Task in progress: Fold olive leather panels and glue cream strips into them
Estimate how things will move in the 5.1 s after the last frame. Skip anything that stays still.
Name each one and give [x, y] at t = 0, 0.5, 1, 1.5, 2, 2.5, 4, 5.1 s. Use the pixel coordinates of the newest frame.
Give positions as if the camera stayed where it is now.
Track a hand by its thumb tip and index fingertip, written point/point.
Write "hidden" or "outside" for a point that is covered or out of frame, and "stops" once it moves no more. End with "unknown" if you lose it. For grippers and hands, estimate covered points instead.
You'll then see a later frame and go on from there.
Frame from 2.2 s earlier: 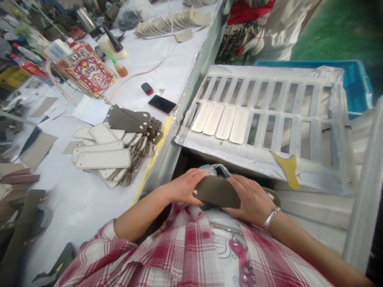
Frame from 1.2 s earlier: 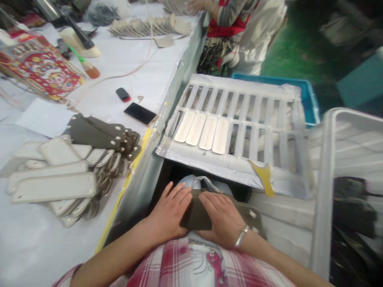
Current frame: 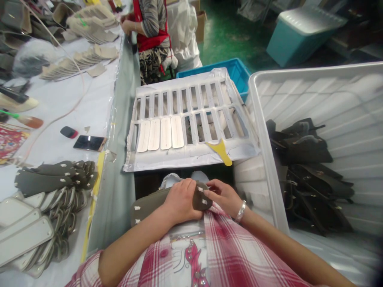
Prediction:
olive leather bag piece with white tabs: [171, 204] [170, 201] [170, 199] [172, 203] [159, 207] [150, 210] [149, 202] [153, 208]
left hand: [201, 209]/[197, 188] [208, 204]/[200, 184] [206, 207]/[199, 184] [179, 198]/[176, 181] [129, 218]/[130, 198] [125, 213]/[129, 199] [127, 208]/[131, 197] [117, 220]/[120, 220]
right hand: [205, 191]/[205, 187] [202, 187]/[203, 186] [202, 186]/[202, 184] [199, 188]/[202, 179] [153, 224]/[139, 210] [133, 226]/[128, 200] [131, 217]/[132, 197] [135, 207]/[129, 200]

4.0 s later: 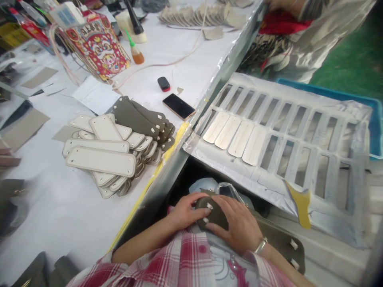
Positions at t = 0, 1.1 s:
olive leather bag piece with white tabs: [247, 230] [246, 240]
left hand: [210, 212]/[212, 199] [196, 216]/[194, 214]
right hand: [208, 223]/[213, 199] [216, 215]/[207, 200]

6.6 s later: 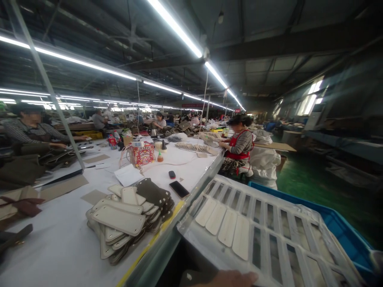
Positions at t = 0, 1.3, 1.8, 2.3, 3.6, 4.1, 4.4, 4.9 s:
olive leather bag piece with white tabs: hidden hidden [224, 261] [175, 269] [173, 273] [184, 282] outside outside

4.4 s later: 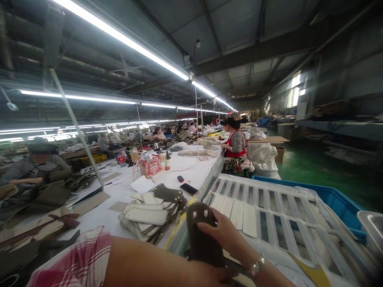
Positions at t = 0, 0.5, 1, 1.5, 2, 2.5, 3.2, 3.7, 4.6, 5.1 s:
olive leather bag piece with white tabs: [205, 239] [208, 255] [235, 268] [235, 258] [227, 254] [225, 253] [222, 249] [223, 246] [221, 251] [247, 267]
right hand: [200, 223]/[201, 214] [206, 240]/[211, 234] [234, 240]/[235, 240] [237, 227]/[233, 224] [227, 222]/[224, 224] [226, 219]/[228, 224] [226, 221]/[232, 226] [225, 220]/[231, 225] [231, 228]/[228, 217] outside/[239, 281]

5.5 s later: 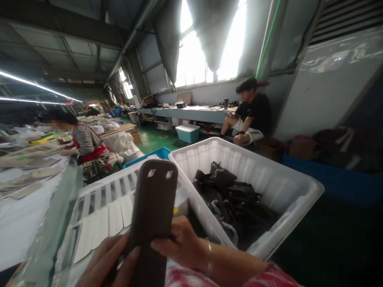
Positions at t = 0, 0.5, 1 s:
olive leather bag piece with white tabs: [152, 227] [172, 222] [169, 226]
right hand: [156, 246]/[162, 250] [175, 217]/[178, 227] [169, 220]/[169, 231]

